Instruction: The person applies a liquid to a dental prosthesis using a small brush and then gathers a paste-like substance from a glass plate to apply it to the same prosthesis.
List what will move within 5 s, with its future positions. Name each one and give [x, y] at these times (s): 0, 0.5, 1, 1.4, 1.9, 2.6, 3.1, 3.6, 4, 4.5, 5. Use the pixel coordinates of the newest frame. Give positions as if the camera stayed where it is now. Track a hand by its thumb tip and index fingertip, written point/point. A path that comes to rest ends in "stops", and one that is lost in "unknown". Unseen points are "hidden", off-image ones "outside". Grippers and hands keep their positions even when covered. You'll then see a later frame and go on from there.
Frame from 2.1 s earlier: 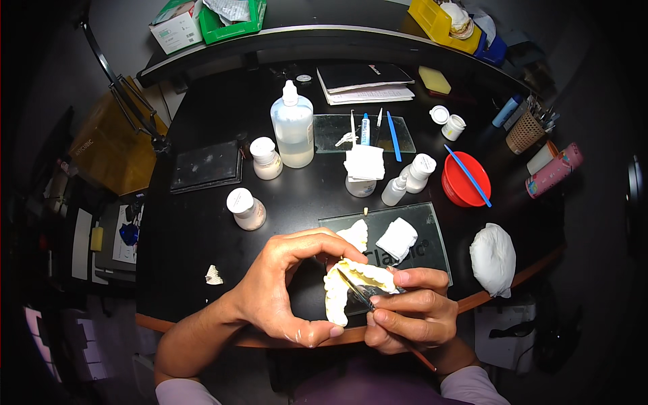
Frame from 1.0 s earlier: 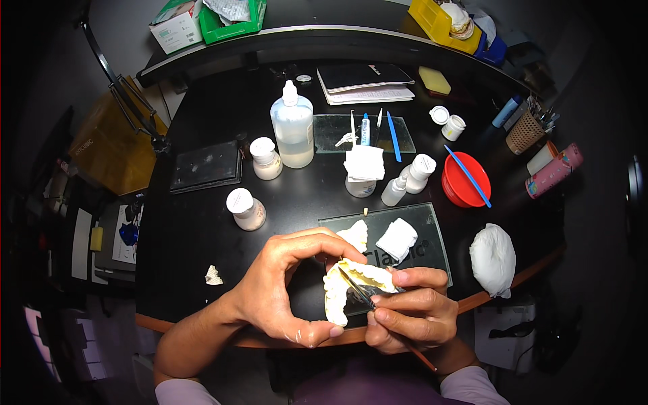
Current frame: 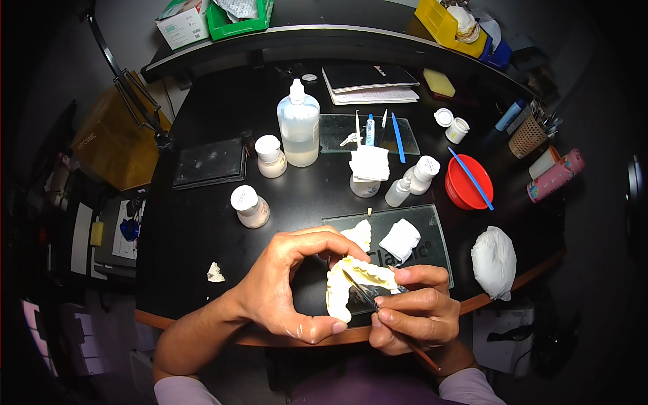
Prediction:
pale yellow dental arch model: [346, 273] [347, 273] [327, 254] [330, 249] [334, 250] [344, 253] [359, 285] [350, 246] [352, 256] [345, 253] [345, 256]
small brush with orange-brown handle: [393, 323] [400, 324] [515, 211] [520, 205] [543, 285] [422, 238] [409, 252] [464, 217] [437, 253] [434, 268] [433, 271]
left hand: [335, 325]/[360, 260] [337, 325]/[355, 260] [340, 288]/[334, 237] [343, 281]/[334, 231] [353, 282]/[336, 233] [356, 296]/[345, 230] [334, 253]/[355, 255] [334, 269]/[338, 240] [337, 285]/[337, 265] [347, 294]/[328, 226] [340, 289]/[345, 216]
right hand: [365, 321]/[376, 311] [380, 316]/[393, 313] [492, 195]/[494, 190] [500, 198]/[500, 196] [535, 272]/[531, 269] [373, 245]/[377, 223] [371, 257]/[367, 250] [468, 219]/[440, 186] [419, 246]/[403, 241] [398, 265]/[398, 258] [394, 260]/[400, 259]

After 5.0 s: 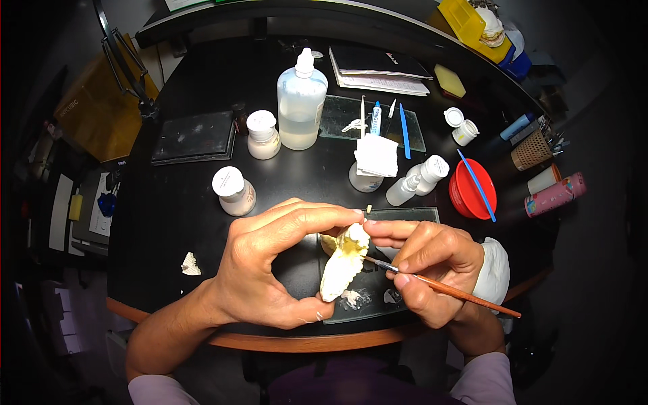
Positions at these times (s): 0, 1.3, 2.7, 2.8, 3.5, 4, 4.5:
small brush with orange-brown handle: [441, 287] [438, 290] [434, 298] [434, 298] [432, 302] stops
right hand: [399, 270]/[407, 270] [394, 276]/[405, 282] [389, 286]/[399, 288] [389, 288]/[398, 289] [389, 290]/[395, 294] stops

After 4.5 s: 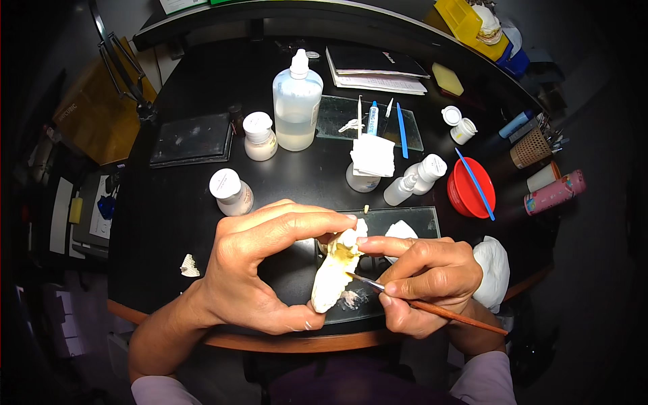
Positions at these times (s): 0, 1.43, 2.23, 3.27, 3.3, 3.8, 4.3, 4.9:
small brush with orange-brown handle: [427, 306] [431, 309] [430, 308] [437, 297] [438, 298] [434, 299] [432, 300] [441, 293]
left hand: [325, 301]/[344, 220] [322, 310]/[345, 220] [323, 310]/[343, 221] [330, 315]/[343, 228] [330, 316]/[343, 228] [330, 315]/[344, 229] [329, 316]/[343, 228] [313, 293]/[340, 204]
right hand: [383, 293]/[389, 296] [390, 296]/[392, 298] [387, 293]/[389, 295] [392, 285]/[399, 289] [391, 286]/[398, 288] [387, 284]/[391, 287] [388, 284]/[391, 287] [399, 280]/[400, 278]

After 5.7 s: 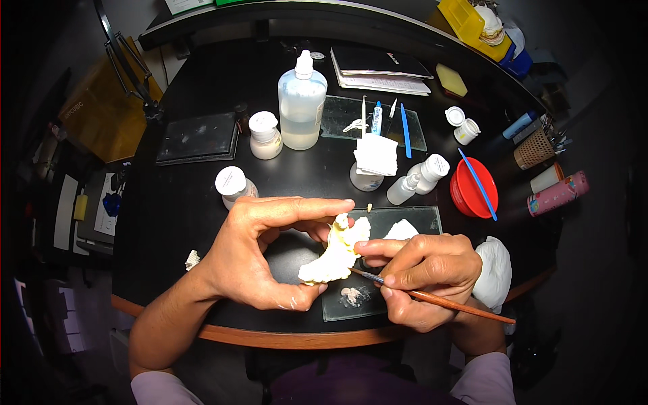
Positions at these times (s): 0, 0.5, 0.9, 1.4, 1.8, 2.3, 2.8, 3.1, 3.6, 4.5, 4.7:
small brush with orange-brown handle: [432, 299] [432, 301] [432, 300] [432, 300] [432, 301] [432, 302] [433, 303] [433, 301] [439, 276] [426, 302] [419, 322]
right hand: [387, 283]/[387, 284] [385, 286]/[390, 288] [385, 284]/[389, 288] [387, 284]/[391, 288] [388, 285]/[391, 289] [389, 287]/[391, 291] [391, 288]/[391, 290] [392, 285]/[392, 287] [409, 264]/[417, 252] [384, 290]/[408, 274] [383, 296]/[399, 293]

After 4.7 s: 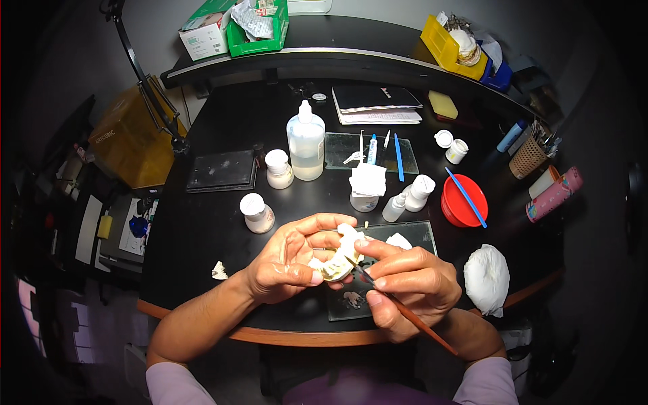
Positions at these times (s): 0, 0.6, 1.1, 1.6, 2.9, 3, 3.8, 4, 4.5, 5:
right hand: [371, 288]/[380, 280] [363, 292]/[372, 288] stops

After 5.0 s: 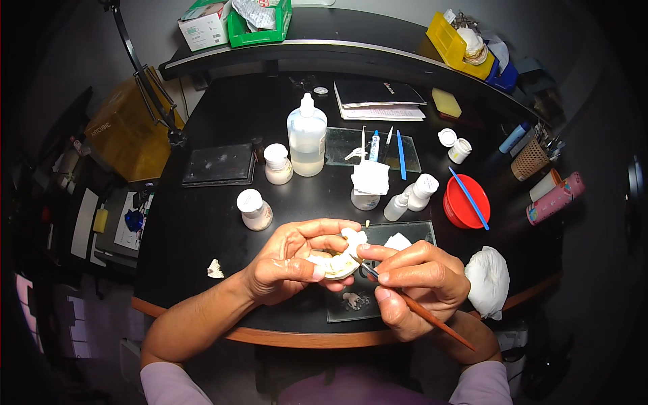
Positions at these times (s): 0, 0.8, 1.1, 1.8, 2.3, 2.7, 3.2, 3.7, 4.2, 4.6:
pale yellow dental arch model: [344, 261] [345, 261] [345, 255] [338, 253] [333, 250] [341, 252] [335, 254] [337, 255] [345, 250] [344, 251]
small brush with orange-brown handle: [412, 304] [421, 301] [440, 295] [451, 322] [425, 339] [400, 338] [466, 308] [524, 227] [529, 307] [402, 340]
left hand: [320, 274]/[354, 224] [318, 275]/[355, 220] [320, 273]/[350, 215] [328, 278]/[344, 209] [330, 275]/[335, 208] [335, 275]/[338, 206] [333, 279]/[338, 212] [332, 281]/[336, 215] [338, 275]/[342, 207] [337, 276]/[339, 207]
right hand: [382, 286]/[383, 279] [387, 285]/[392, 273] [411, 273]/[412, 260] [432, 303]/[436, 298] [405, 324]/[412, 327] [373, 320]/[380, 318] [437, 277]/[444, 276] [496, 214]/[498, 214] [516, 287]/[516, 285] [381, 327]/[384, 322]

